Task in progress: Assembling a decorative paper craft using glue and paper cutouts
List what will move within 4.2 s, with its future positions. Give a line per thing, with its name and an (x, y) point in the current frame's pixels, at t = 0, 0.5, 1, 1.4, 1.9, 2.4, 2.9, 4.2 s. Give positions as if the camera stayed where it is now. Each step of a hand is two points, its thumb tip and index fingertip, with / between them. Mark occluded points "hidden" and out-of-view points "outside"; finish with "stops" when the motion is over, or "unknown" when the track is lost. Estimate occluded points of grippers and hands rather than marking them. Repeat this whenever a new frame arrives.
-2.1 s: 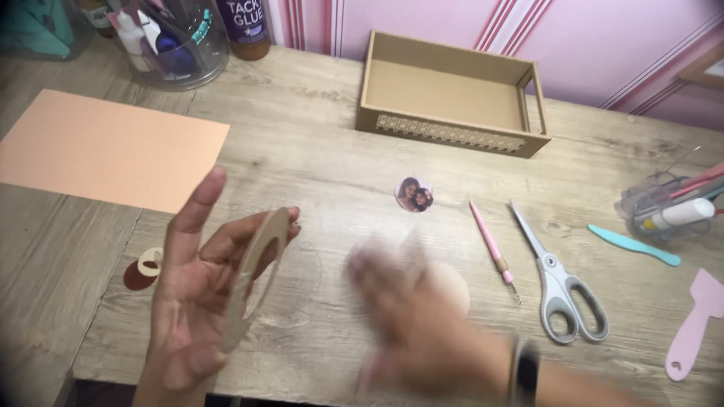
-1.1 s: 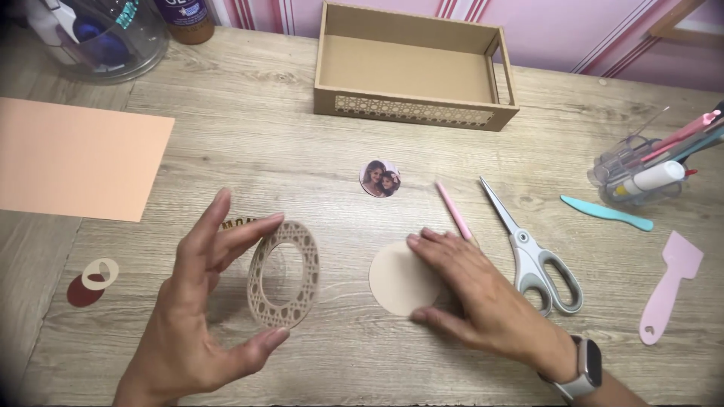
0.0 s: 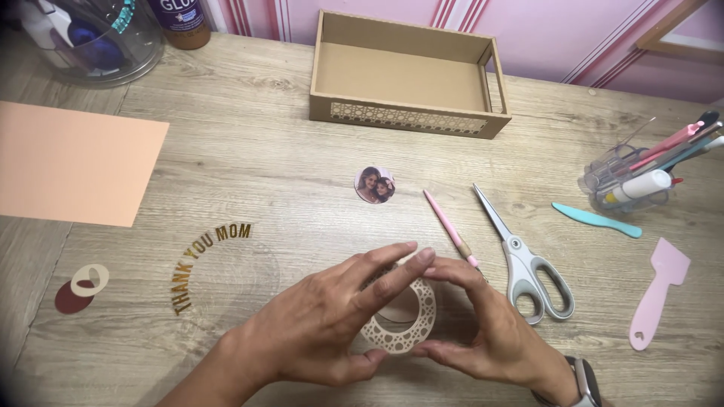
beige lattice paper ring: (395, 311) (400, 284) (401, 285) (398, 290) stops
pink weeding pick tool: (451, 232) (438, 236) (439, 236) (450, 201) stops
left hand: (384, 360)/(422, 255) (355, 314)/(365, 291) (395, 332)/(410, 285) (397, 346)/(405, 275) (357, 320)/(394, 273) (372, 302)/(397, 268) (383, 319)/(404, 309) (384, 321)/(386, 239)
right hand: (419, 352)/(430, 269) (415, 326)/(431, 255) (415, 327)/(431, 250) (415, 331)/(432, 250) (417, 326)/(428, 252) (415, 327)/(427, 251) (413, 333)/(420, 257) (422, 317)/(431, 249)

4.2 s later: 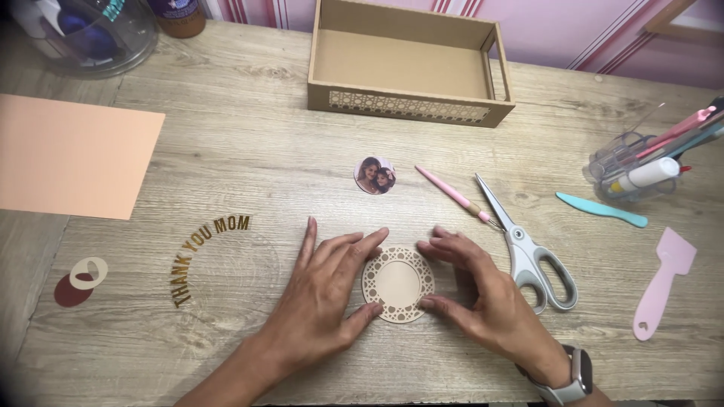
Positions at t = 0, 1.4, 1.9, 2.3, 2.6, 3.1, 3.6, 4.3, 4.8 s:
beige lattice paper ring: (397, 283) (402, 240) (387, 196) (388, 200) (386, 201) (397, 210) (391, 211) (390, 213) (374, 242)
solid beige paper disc: (397, 283) (402, 240) (387, 197) (388, 204) (386, 202) (397, 211) (391, 211) (391, 214) (374, 242)
left hand: (384, 313)/(384, 229) (376, 238)/(372, 206) (357, 223)/(347, 190) (367, 232)/(346, 195) (365, 234)/(347, 195) (374, 242)/(359, 196) (369, 239)/(354, 196) (367, 241)/(359, 213) (354, 223)/(356, 219)
right hand: (422, 308)/(430, 240) (426, 216)/(448, 187) (388, 239)/(409, 185) (384, 236)/(414, 170) (394, 237)/(423, 163) (391, 231)/(442, 147) (441, 197)/(480, 140) (414, 228)/(441, 161) (398, 241)/(425, 172)

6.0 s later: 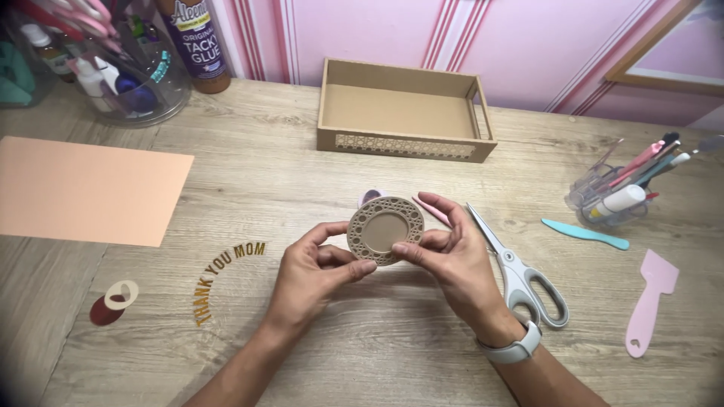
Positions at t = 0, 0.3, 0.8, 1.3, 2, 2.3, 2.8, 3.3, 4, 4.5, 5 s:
beige lattice paper ring: (386, 231) (382, 226) (383, 243) (379, 241) (376, 259) (376, 261) (382, 250) (373, 235) (378, 236) (377, 256) (372, 266)
solid beige paper disc: (386, 231) (382, 227) (383, 243) (379, 241) (376, 259) (376, 261) (382, 250) (373, 237) (378, 238) (377, 256) (374, 267)
left hand: (374, 268)/(355, 226) (371, 261)/(355, 228) (375, 267)/(359, 237) (353, 251)/(352, 241) (360, 260)/(356, 250) (360, 260)/(356, 251) (370, 267)/(362, 233) (372, 267)/(353, 228) (355, 250)/(356, 250) (354, 250)/(357, 248) (369, 260)/(366, 263)
right hand: (393, 253)/(420, 197) (382, 262)/(409, 203) (383, 267)/(404, 206) (400, 253)/(430, 191) (403, 261)/(423, 216) (403, 261)/(422, 220) (410, 245)/(428, 208) (388, 259)/(406, 207) (392, 255)/(408, 208) (399, 253)/(412, 205) (392, 255)/(412, 203)

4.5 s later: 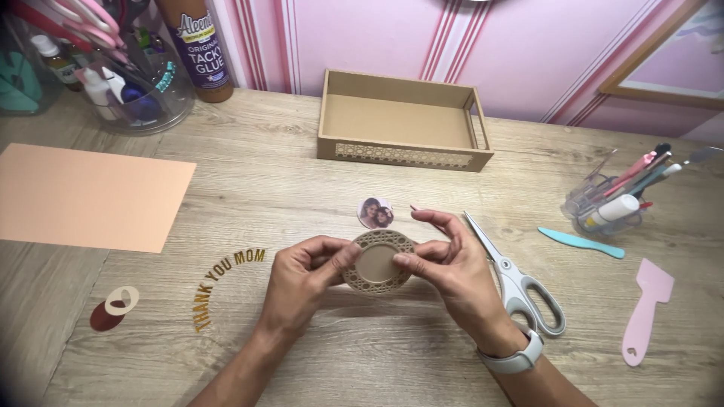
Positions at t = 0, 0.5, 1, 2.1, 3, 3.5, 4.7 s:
beige lattice paper ring: (379, 262) (374, 272) (379, 252) (385, 261) (451, 264) (375, 314) (372, 313)
solid beige paper disc: (379, 262) (376, 273) (379, 254) (385, 261) (451, 264) (375, 314) (372, 313)
clear disc with gold THANK YOU MOM lettering: (248, 305) (248, 305) (248, 305) (248, 305) (349, 322) (369, 308) (371, 308)
left hand: (357, 256)/(360, 254) (372, 266)/(368, 269) (359, 259)/(359, 260) (379, 286)/(359, 256) (367, 405)/(348, 346) (341, 343)/(336, 311) (346, 338)/(352, 320)
right hand: (400, 259)/(414, 213) (394, 262)/(414, 210) (405, 251)/(424, 207) (403, 270)/(409, 226) (469, 276)/(467, 238) (394, 317)/(395, 289) (385, 347)/(399, 291)

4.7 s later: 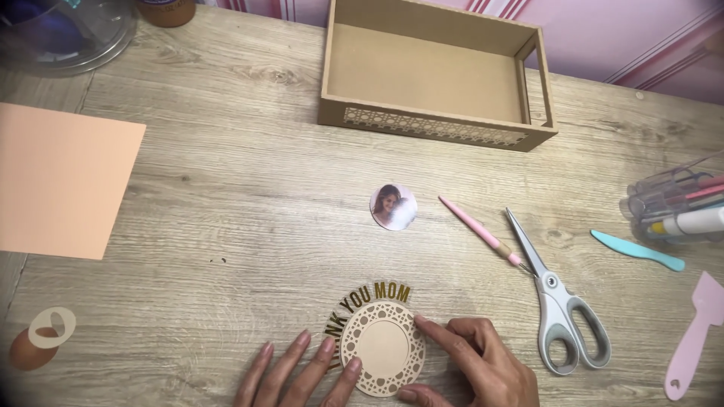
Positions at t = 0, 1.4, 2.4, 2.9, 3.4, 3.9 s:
beige lattice paper ring: (382, 348) (405, 404) outside outside (410, 366) (387, 362)
solid beige paper disc: (382, 348) (405, 406) outside outside (410, 366) (387, 362)
clear disc with gold THANK YOU MOM lettering: (382, 344) (390, 373) (390, 373) (390, 373) (390, 373) (385, 367)
left hand: (350, 381)/(359, 361) outside outside outside/(363, 360) (343, 404)/(335, 371) outside/(362, 384)
right hand: (397, 389)/(418, 320) outside outside outside/(475, 338) (442, 358)/(445, 307) (415, 354)/(416, 321)

